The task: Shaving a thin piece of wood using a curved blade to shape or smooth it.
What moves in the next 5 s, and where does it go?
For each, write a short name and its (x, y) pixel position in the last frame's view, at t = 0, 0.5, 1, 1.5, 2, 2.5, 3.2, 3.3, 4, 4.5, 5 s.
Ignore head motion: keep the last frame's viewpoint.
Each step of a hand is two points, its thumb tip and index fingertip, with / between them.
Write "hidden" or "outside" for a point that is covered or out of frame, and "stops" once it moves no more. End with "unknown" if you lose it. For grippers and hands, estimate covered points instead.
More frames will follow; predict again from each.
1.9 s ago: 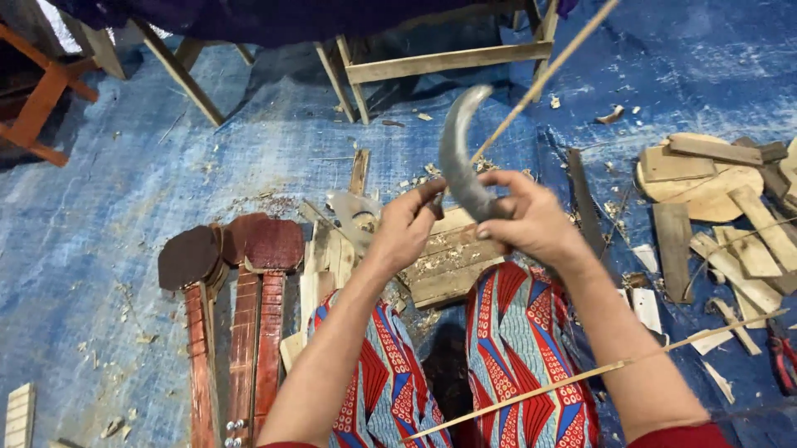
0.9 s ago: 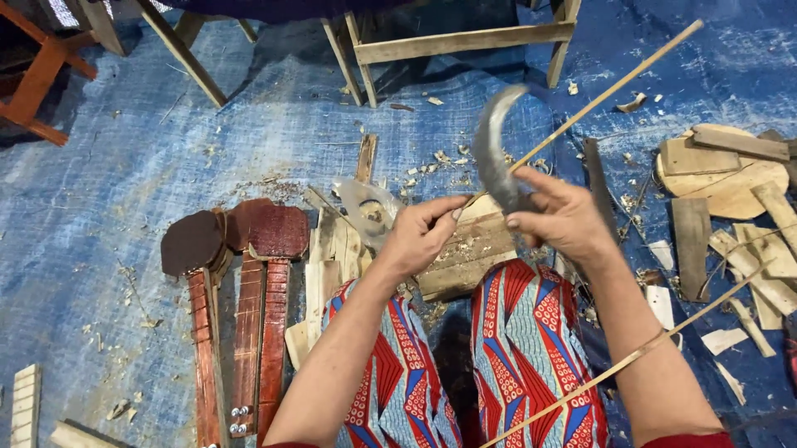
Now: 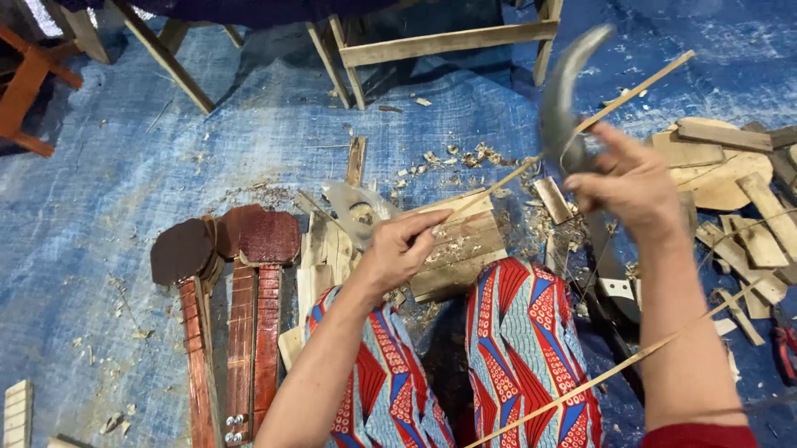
curved metal blade: (558, 124) (511, 129) (569, 127) (522, 157) (773, 86) (513, 170) (480, 194) (482, 194) (563, 158) (592, 142) (602, 129)
thin pale wooden stick: (548, 153) (546, 116) (535, 147) (540, 162) (489, 117) (590, 85) (600, 143) (598, 146) (582, 163) (548, 179) (529, 180)
left hand: (430, 236)/(449, 212) (419, 223)/(432, 206) (407, 227)/(424, 212) (418, 234)/(437, 217) (394, 214)/(405, 198) (473, 182)/(487, 167) (472, 215)/(480, 217) (469, 217)/(479, 216) (459, 229)/(478, 215) (435, 234)/(455, 220) (424, 237)/(445, 225)
right hand: (576, 181)/(588, 124) (517, 194)/(534, 124) (558, 168)/(573, 115) (535, 211)/(545, 159) (743, 130)/(743, 99) (518, 223)/(530, 169) (494, 249)/(506, 183) (495, 248)/(505, 183) (573, 211)/(580, 151) (593, 187)/(592, 143) (612, 166)/(608, 131)

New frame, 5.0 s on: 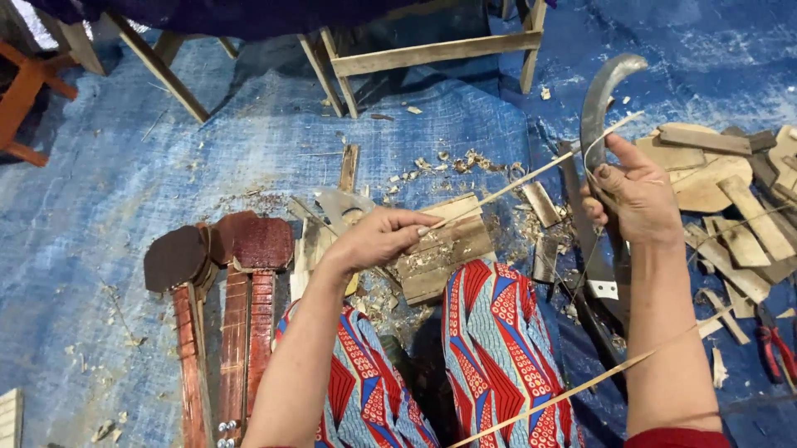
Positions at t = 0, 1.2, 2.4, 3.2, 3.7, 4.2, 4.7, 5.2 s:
curved metal blade: (593, 131) (487, 192) (542, 164) (618, 148) (582, 155) (563, 156) (595, 149) (502, 180)
thin pale wooden stick: (523, 180) (538, 145) (569, 166) (609, 174) (587, 174) (567, 177) (581, 179) (577, 158)
left hand: (421, 236)/(441, 225) (456, 207)/(473, 194) (453, 226)/(471, 217) unknown
right hand: (603, 166)/(599, 132) (505, 233)/(499, 192) (557, 214)/(569, 161) (631, 202)/(630, 167) (596, 209)/(603, 171) (580, 211)/(589, 173) (607, 202)/(617, 163) (522, 229)/(529, 179)

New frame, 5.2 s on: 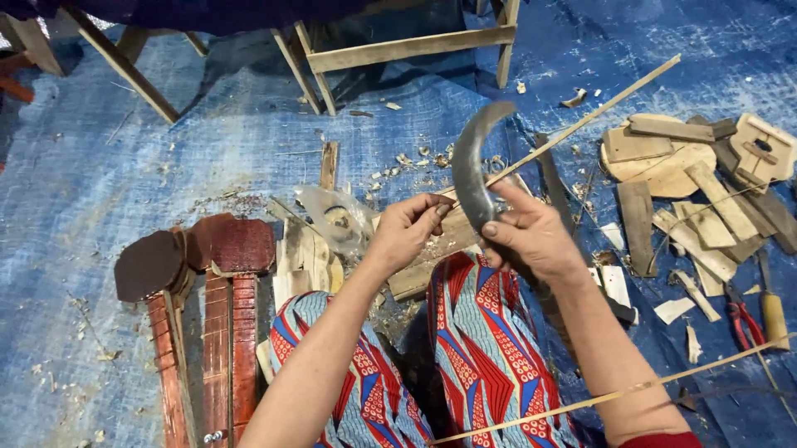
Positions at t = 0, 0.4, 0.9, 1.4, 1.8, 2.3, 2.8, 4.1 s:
curved metal blade: (467, 177) (490, 167) (522, 147) (544, 140) (556, 132) (529, 159) (539, 152) (522, 180)
thin pale wooden stick: (536, 153) (506, 173) (480, 185) (458, 195) (437, 206) (440, 215) (438, 215) (436, 221)
left hand: (444, 206)/(452, 203) (430, 216)/(438, 211) (415, 219)/(424, 214) (404, 222)/(413, 217) (394, 228)/(404, 223) (406, 233)/(416, 230) (398, 233)/(406, 230) (405, 236)/(418, 229)
right hand: (488, 223)/(492, 175) (506, 213)/(512, 172) (532, 193)/(545, 150) (552, 182)/(562, 142) (558, 175)/(568, 140) (541, 198)/(547, 165) (554, 191)/(557, 159) (535, 219)/(577, 168)

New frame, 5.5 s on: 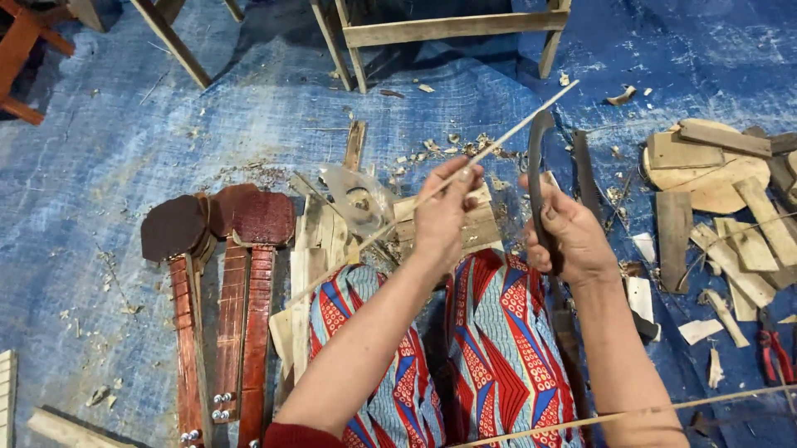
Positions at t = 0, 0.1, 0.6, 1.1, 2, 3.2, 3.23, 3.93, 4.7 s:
curved metal blade: (536, 174) (535, 172) (541, 172) (560, 171) (542, 160) (513, 175) (513, 175) (531, 180) (510, 185)
thin pale wooden stick: (433, 192) (436, 203) (464, 188) (502, 194) (490, 190) (480, 199) (480, 200) (480, 203) (501, 199)
left hand: (465, 170)/(464, 159) (472, 176)/(470, 165) (477, 188)/(474, 174) (472, 201)/(475, 185) (452, 208)/(465, 197) (444, 216)/(459, 206) (443, 216)/(458, 206) (446, 217)/(459, 209) (466, 215)/(477, 211)
right hand: (544, 206)/(532, 187) (546, 202)/(526, 177) (549, 202)/(528, 176) (577, 195)/(558, 168) (549, 200)/(557, 159) (532, 212)/(539, 169) (533, 213)/(540, 171) (547, 220)/(557, 172) (526, 226)/(535, 180)

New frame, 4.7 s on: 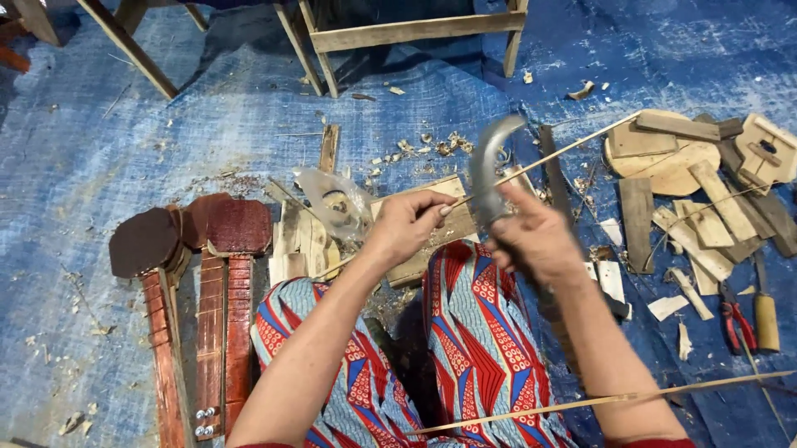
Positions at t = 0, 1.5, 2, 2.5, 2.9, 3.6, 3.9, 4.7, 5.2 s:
curved metal blade: (482, 180) (574, 151) (504, 191) (537, 173) (473, 203) (570, 160) (571, 158) (545, 163) (549, 147)
thin pale wooden stick: (473, 194) (443, 210) (475, 197) (489, 203) (503, 200) (452, 218) (433, 230) (425, 220) (443, 207)
left hand: (441, 212)/(451, 207) (411, 224)/(424, 219) (438, 213)/(452, 205) (445, 219)/(460, 212) (451, 218)/(467, 213) (411, 232)/(426, 226) (419, 236)/(435, 223) (417, 223)/(435, 212) (429, 213)/(446, 202)
right hand: (499, 219)/(505, 175) (579, 191)/(591, 154) (520, 235)/(526, 195) (543, 219)/(552, 178) (492, 249)/(494, 208) (580, 198)/(582, 167) (581, 202)/(588, 157) (546, 207)/(557, 164) (556, 190)/(565, 156)

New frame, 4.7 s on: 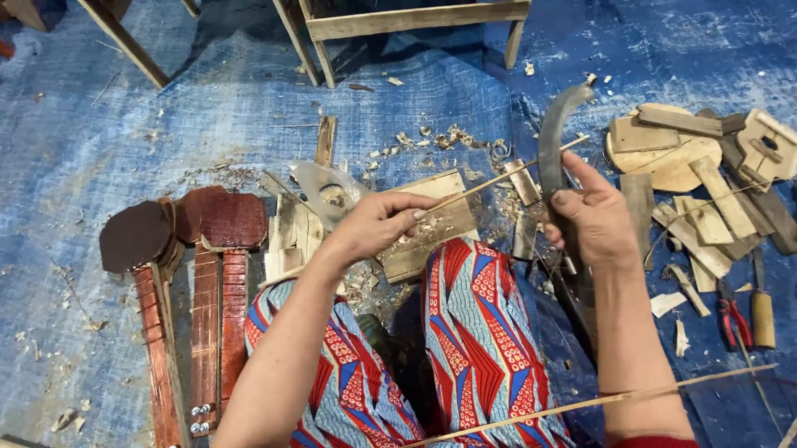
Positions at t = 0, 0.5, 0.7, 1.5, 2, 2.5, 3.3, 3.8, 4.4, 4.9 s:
curved metal blade: (549, 152) (554, 135) (616, 113) (551, 130) (547, 130) (549, 132) (561, 128) (566, 127) (558, 131) (542, 132)
thin pale wooden stick: (426, 212) (444, 198) (431, 184) (605, 138) (591, 142) (535, 173) (406, 207) (592, 146) (508, 185) (416, 238)
long thin bamboo strip: (595, 401) (595, 401) (595, 401) (551, 237) (544, 239) (545, 240) (542, 246) (555, 233) (549, 235) (536, 249)
left hand: (418, 215)/(436, 203) (430, 205)/(448, 193) (411, 191)/(428, 185) (547, 156)/(547, 157) (540, 159)/(542, 163) (487, 184)/(501, 182) (393, 213)/(402, 209) (542, 164)/(550, 166) (464, 195)/(483, 191) (387, 248)/(407, 241)
right hand: (550, 197)/(562, 153) (560, 180)/(570, 144) (611, 154)/(607, 137) (566, 179)/(569, 133) (564, 180)/(565, 137) (565, 181)/(565, 144) (578, 178)/(572, 142) (578, 178)/(589, 127) (572, 186)/(575, 144) (566, 187)/(556, 148)

